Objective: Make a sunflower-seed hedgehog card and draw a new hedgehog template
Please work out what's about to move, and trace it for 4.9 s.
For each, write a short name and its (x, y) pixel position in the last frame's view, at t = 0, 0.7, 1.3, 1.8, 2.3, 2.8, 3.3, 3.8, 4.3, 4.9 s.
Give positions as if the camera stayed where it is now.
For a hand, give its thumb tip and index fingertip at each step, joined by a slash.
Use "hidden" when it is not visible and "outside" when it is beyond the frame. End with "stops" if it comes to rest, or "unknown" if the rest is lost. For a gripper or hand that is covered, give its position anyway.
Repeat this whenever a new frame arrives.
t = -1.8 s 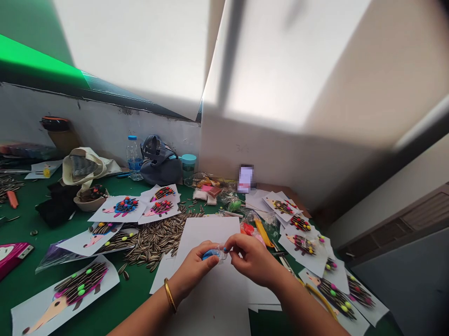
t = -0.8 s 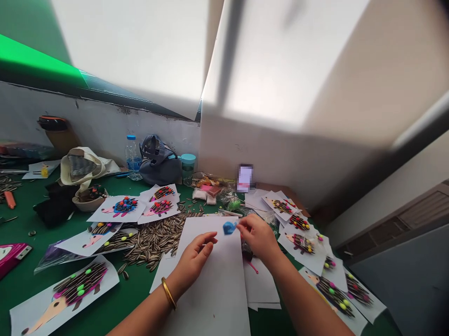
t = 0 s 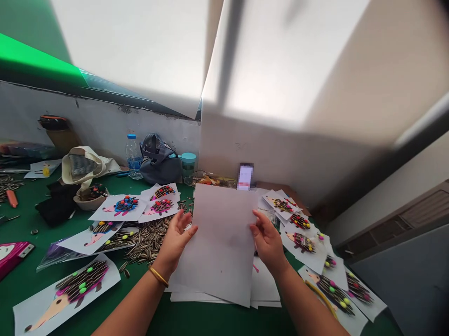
white paper sheet: (219, 243) (217, 248) (224, 219) (228, 227) (234, 245) (236, 265) (237, 267) (237, 268) (238, 269) (239, 273)
left hand: (196, 225)/(187, 211) (200, 229)/(203, 227) (188, 230)/(214, 223) (203, 232)/(203, 221) (211, 239)/(211, 235) (216, 248)/(213, 250) stops
right hand: (254, 227)/(252, 213) (250, 250)/(243, 237) (260, 230)/(260, 242) (255, 250)/(248, 244) (263, 232)/(260, 215) (247, 245)/(246, 248) (248, 246)/(247, 249) (248, 246)/(247, 250) (248, 247)/(248, 250) (249, 251)/(250, 254)

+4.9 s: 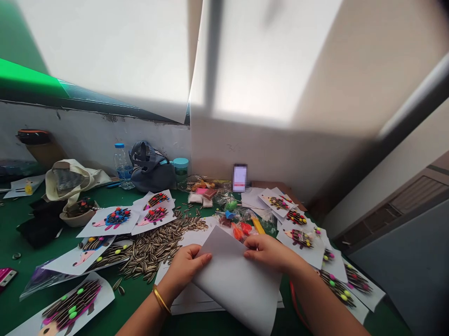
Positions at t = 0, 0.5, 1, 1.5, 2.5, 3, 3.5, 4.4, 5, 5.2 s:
white paper sheet: (238, 278) (224, 255) (228, 258) (225, 264) (224, 269) (221, 273) (228, 256) (235, 244) (225, 242) (223, 260)
left hand: (212, 254)/(211, 257) (215, 259)/(217, 241) (211, 248)/(211, 250) (209, 249)/(212, 247) (201, 241)/(203, 236) (195, 235)/(194, 235) (207, 247)/(210, 247) (212, 250)/(212, 258) (194, 235)/(195, 233) (197, 237)/(197, 236)
right hand: (247, 254)/(248, 257) (239, 243)/(238, 247) (243, 246)/(241, 248) (240, 253)/(239, 256) (238, 257)/(237, 260) (235, 260)/(235, 264) (243, 251)/(240, 252) (253, 245)/(248, 247) (243, 254)/(239, 252) (269, 237)/(264, 226)

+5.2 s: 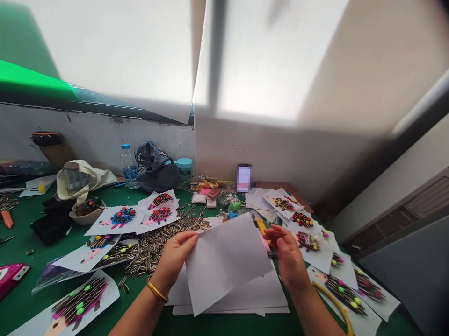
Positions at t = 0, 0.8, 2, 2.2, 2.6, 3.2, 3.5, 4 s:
white paper sheet: (226, 261) (227, 304) (236, 286) (239, 279) (225, 275) (236, 255) (237, 255) (213, 226)
red and yellow scissors: (319, 289) (319, 289) (319, 289) (319, 289) (319, 289) (319, 289) (319, 289) (304, 280)
left hand: (200, 238)/(200, 237) (221, 263)/(224, 268) (200, 244)/(205, 244) (197, 236)/(199, 232) (200, 238)/(202, 241) (205, 235)/(198, 216) (230, 253)/(231, 246) (211, 235)/(210, 225)
right hand: (273, 239)/(268, 228) (229, 265)/(230, 269) (262, 259)/(258, 265) (263, 256)/(258, 261) (272, 262)/(267, 266) (264, 257)/(253, 255) (268, 264)/(256, 257) (314, 305)/(301, 283)

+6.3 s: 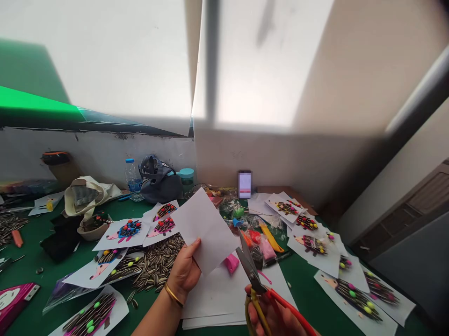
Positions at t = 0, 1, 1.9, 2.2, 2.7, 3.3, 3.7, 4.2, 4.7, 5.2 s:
white paper sheet: (204, 228) (201, 228) (203, 228) (203, 228) (203, 229) (209, 232) (212, 233) (211, 234) (218, 239) (217, 239)
red and yellow scissors: (257, 284) (251, 280) (253, 275) (251, 273) (254, 276) (253, 277) (252, 271) (254, 273) (258, 269) (257, 269)
left hand: (202, 239)/(201, 229) (194, 235)/(192, 229) (191, 232)/(191, 227) (190, 233)/(190, 226) (190, 232)/(189, 225) (197, 234)/(197, 228) (198, 235)/(199, 227) (198, 235)/(199, 228) (204, 239)/(206, 233) (204, 238)/(206, 234)
right hand: (287, 307)/(250, 291) (271, 298)/(240, 291) (279, 288)/(244, 287) (280, 284)/(243, 287) (281, 284)/(247, 291) (283, 286)/(242, 290) (283, 279)/(245, 285) (280, 285)/(247, 286) (284, 281)/(253, 290) (281, 279)/(263, 314)

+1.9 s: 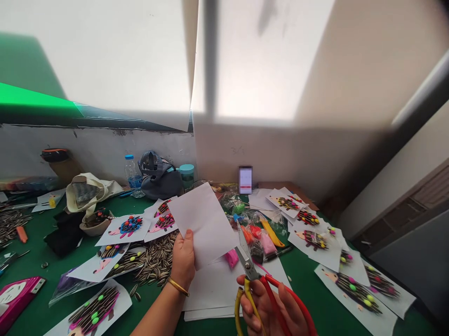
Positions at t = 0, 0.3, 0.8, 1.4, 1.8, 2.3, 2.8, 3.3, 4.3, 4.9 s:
white paper sheet: (203, 224) (203, 224) (203, 224) (209, 228) (212, 229) (211, 230) (218, 234) (218, 234) (226, 241) (229, 243)
red and yellow scissors: (252, 273) (252, 273) (254, 275) (253, 275) (253, 269) (255, 270) (257, 267) (258, 266) (260, 262) (261, 258)
left hand: (191, 228)/(192, 223) (190, 228)/(190, 222) (190, 227)/(190, 221) (197, 229)/(197, 224) (199, 231)/(199, 223) (198, 231)/(199, 224) (204, 234)/(206, 228) (204, 234)/(206, 230) (212, 237)/(213, 230) (213, 239)/(215, 233)
right hand: (278, 282)/(244, 281) (280, 279)/(243, 281) (280, 279)/(247, 285) (282, 280)/(242, 285) (283, 274)/(245, 280) (280, 280)/(247, 280) (283, 275)/(253, 285) (281, 274)/(262, 307) (283, 270)/(260, 284) (285, 264)/(257, 274)

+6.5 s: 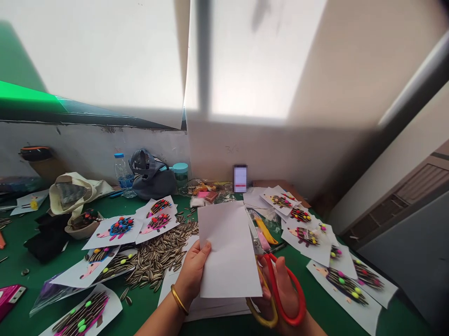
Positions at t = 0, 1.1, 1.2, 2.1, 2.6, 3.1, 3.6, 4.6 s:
white paper sheet: (228, 249) (228, 251) (229, 252) (231, 260) (226, 267) (231, 278) (168, 238) (196, 232)
white paper half-sheet: hidden hidden hidden hidden hidden hidden (230, 303) (206, 316)
red and yellow scissors: (260, 250) (264, 252) (266, 253) (290, 252) (297, 271) (308, 300) stops
left hand: (212, 244)/(215, 238) (214, 245)/(215, 237) (215, 246)/(216, 238) (219, 255)/(218, 247) (212, 262)/(211, 251) (207, 275)/(212, 263) (153, 249)/(155, 240) (183, 236)/(187, 229)
right hand: (278, 259)/(254, 260) (269, 251)/(262, 276) (272, 254)/(262, 278) (284, 255)/(279, 257) (301, 282)/(299, 274) (251, 265)/(246, 258) (246, 277)/(244, 280) (222, 292)/(210, 271)

